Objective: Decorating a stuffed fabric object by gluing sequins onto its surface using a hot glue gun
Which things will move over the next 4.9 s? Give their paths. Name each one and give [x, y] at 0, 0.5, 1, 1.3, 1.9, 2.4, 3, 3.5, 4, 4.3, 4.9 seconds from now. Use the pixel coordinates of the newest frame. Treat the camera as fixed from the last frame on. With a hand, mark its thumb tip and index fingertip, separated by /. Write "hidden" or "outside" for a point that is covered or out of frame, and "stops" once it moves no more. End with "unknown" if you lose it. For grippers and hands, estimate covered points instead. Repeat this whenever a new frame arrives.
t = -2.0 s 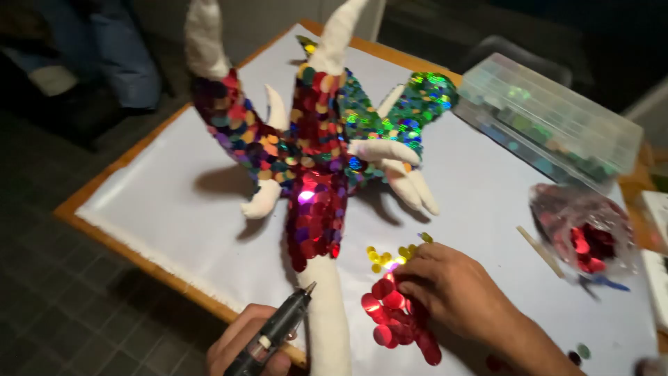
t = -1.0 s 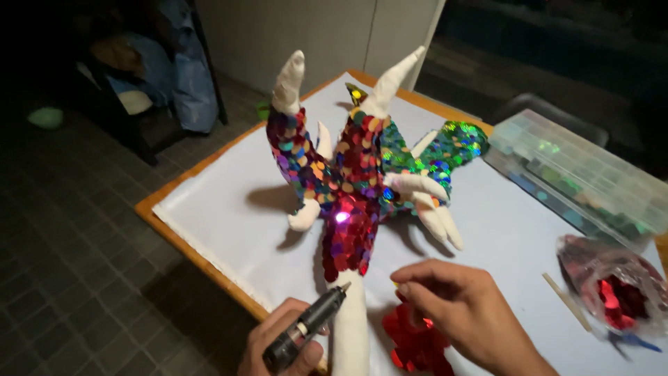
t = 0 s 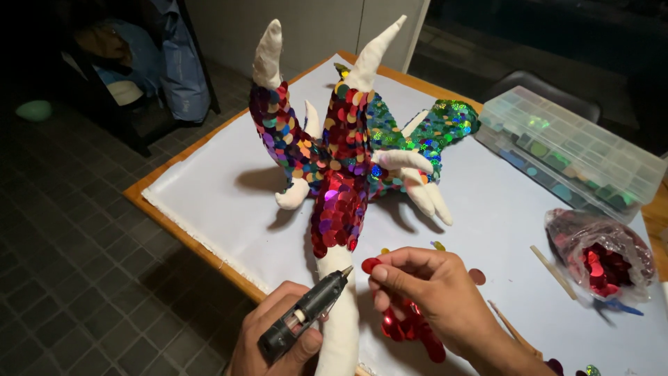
black hot glue gun: [304, 314] [304, 315] [283, 274] [284, 282] [308, 318] [310, 316] [311, 315] [306, 311] [260, 281] [260, 277] [267, 268]
red sequin: [371, 265] [359, 279] [330, 295] [335, 305] [359, 270] [358, 269] [360, 267] [363, 258] [318, 245] stops
left hand: [315, 335]/[325, 320] [319, 337]/[323, 322] [324, 298]/[317, 288] [329, 308]/[323, 301] [318, 350]/[323, 324] [320, 340]/[317, 320] [324, 334]/[320, 315] [318, 321]/[308, 320] [265, 291]/[281, 292] [262, 286]/[283, 288] [272, 281]/[291, 273]
right hand: [374, 268]/[372, 280] [365, 280]/[363, 290] [352, 344]/[344, 313] [347, 316]/[337, 312] [369, 272]/[365, 278] [368, 270]/[365, 272] [371, 268]/[367, 271] [373, 259]/[369, 264] [319, 257]/[324, 258] [323, 264]/[320, 248] [317, 267]/[321, 247]

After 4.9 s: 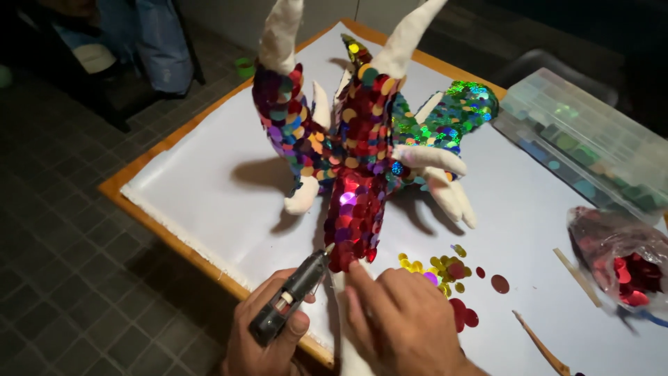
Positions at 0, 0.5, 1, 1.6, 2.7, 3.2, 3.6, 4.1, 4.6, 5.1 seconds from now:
black hot glue gun: [289, 297] [309, 286] [312, 287] [300, 298] [307, 341] [322, 352] [339, 355] [351, 348] stops
red sequin: hidden hidden hidden hidden [449, 297] [419, 281] [407, 291] [398, 288] stops
left hand: [301, 320]/[313, 296] [323, 309]/[329, 267] [328, 307]/[333, 260] [314, 322]/[322, 293] [324, 373]/[334, 342] outside/[344, 355] outside/[357, 355] outside/[355, 343] stops
right hand: [345, 290]/[351, 268] [368, 278]/[365, 245] [369, 286]/[361, 245] [480, 246]/[458, 210] [468, 301]/[450, 293] [426, 278]/[416, 277] [418, 291]/[413, 297] [409, 293]/[399, 297] [403, 298]/[397, 302] [406, 293]/[396, 295]

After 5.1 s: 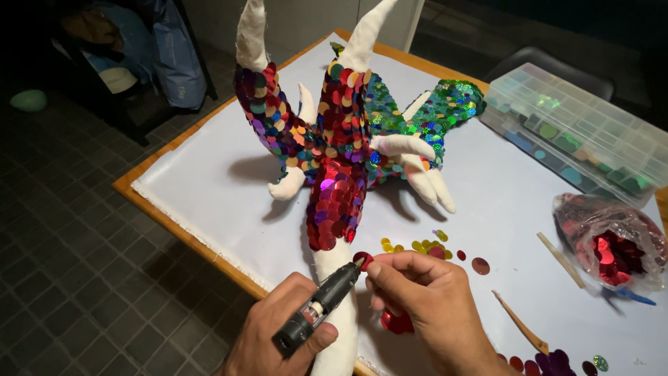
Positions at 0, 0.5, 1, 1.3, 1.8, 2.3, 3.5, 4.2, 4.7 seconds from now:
black hot glue gun: [317, 308] [319, 308] [290, 289] [287, 285] [284, 284] [284, 284] [291, 311] [310, 322] [308, 323]
red sequin: [362, 261] [366, 256] [350, 240] [341, 239] [338, 240] [338, 239] hidden hidden hidden
red sequin: hidden hidden hidden hidden hidden hidden hidden [400, 276] [387, 283]
left hand: [332, 329]/[325, 312] [330, 326]/[324, 316] [298, 303]/[306, 299] [294, 295]/[315, 277] [291, 293]/[313, 273] [290, 288]/[316, 277] [306, 336]/[312, 316] [322, 348]/[329, 313] [317, 350]/[325, 320]
right hand: [373, 264]/[366, 268] [376, 261]/[370, 266] [345, 253]/[359, 252] [337, 246]/[344, 246] [351, 258]/[341, 237] [362, 261]/[344, 235] [465, 304]/[444, 294] [406, 281]/[398, 273] [398, 291]/[384, 274]

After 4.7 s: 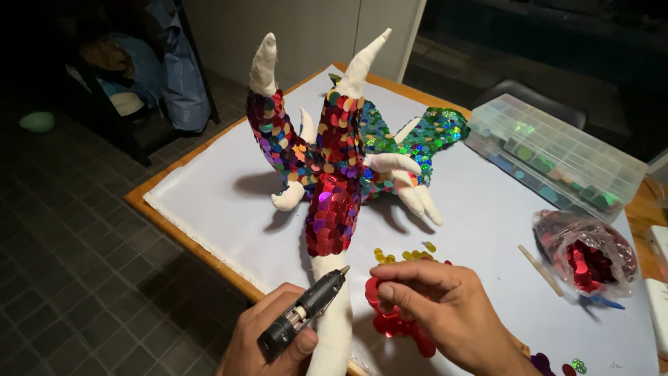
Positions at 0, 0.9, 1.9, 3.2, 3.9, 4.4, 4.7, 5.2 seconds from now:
black hot glue gun: [303, 313] [295, 297] [297, 308] [294, 289] [310, 304] stops
red sequin: [375, 283] [334, 312] [356, 270] [344, 278] [353, 271] stops
left hand: [311, 332]/[318, 315] [328, 316]/[320, 307] [316, 322]/[316, 311] [327, 304]/[316, 297] [328, 319]/[320, 307] [327, 321]/[319, 309] [325, 315]/[317, 313] [326, 313]/[317, 317]
right hand: [384, 289]/[372, 275] [344, 306]/[371, 306] [361, 275]/[356, 275] [355, 286]/[351, 288] [361, 275]/[356, 280] stops

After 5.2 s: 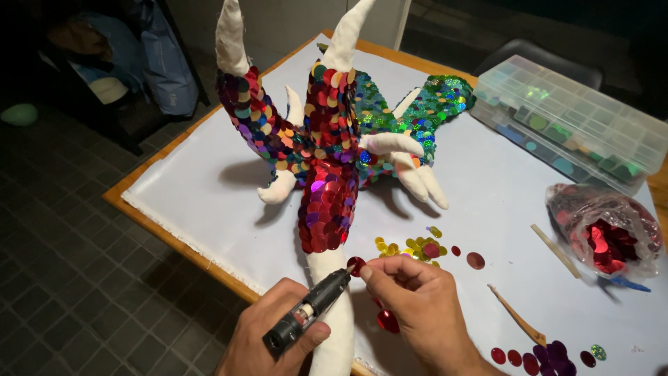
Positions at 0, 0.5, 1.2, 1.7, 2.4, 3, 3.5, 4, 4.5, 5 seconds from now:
black hot glue gun: [307, 312] [308, 314] [287, 300] [283, 296] [280, 295] [280, 293] [274, 287] [323, 285] [300, 294] [302, 303]
red sequin: [356, 266] [359, 264] [345, 244] [337, 244] [331, 242] [331, 242] [339, 244] stops
left hand: [324, 321]/[316, 320] [325, 325]/[316, 322] [305, 310]/[309, 293] [303, 303]/[305, 277] [300, 300]/[301, 284] [301, 301]/[304, 303] [297, 296]/[298, 292] [352, 299]/[337, 254] [330, 307]/[321, 307] [324, 316]/[323, 306]
right hand: [365, 270]/[360, 276] [368, 265]/[361, 275] [348, 249]/[351, 257] [346, 253]/[341, 241] [380, 274]/[338, 246] [382, 272]/[339, 247] [400, 249]/[367, 233] [392, 283]/[360, 249] [442, 249]/[445, 239] [416, 259]/[392, 254]

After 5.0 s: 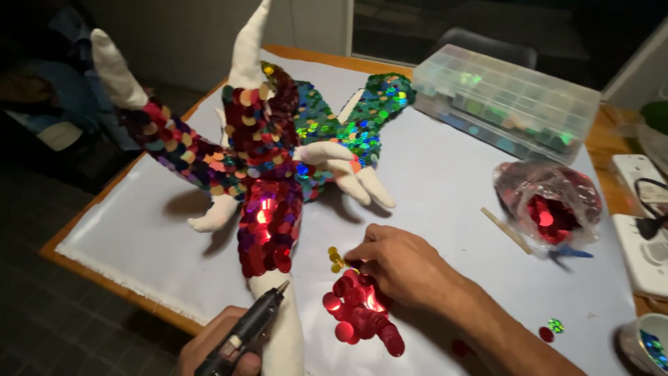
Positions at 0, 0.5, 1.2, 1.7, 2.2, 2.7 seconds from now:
black hot glue gun: [240, 336] [241, 328] [239, 329] [235, 322] [254, 313] [275, 304]
purple sequin: [362, 258] [364, 252] [359, 313] [355, 364] [355, 364] hidden
translucent glue stick: [506, 230] [506, 230] [506, 230] [506, 230] [459, 229] [311, 354]
left hand: [259, 348]/[269, 334] [258, 340]/[271, 332] [262, 334]/[273, 327] [250, 332]/[261, 328] [266, 335]/[264, 305] [274, 354]/[272, 312]
right hand: [368, 265]/[345, 264] [366, 252]/[357, 241] [358, 359]/[347, 360] [484, 291]/[483, 292] [454, 256]/[455, 253] [297, 368]/[315, 358]

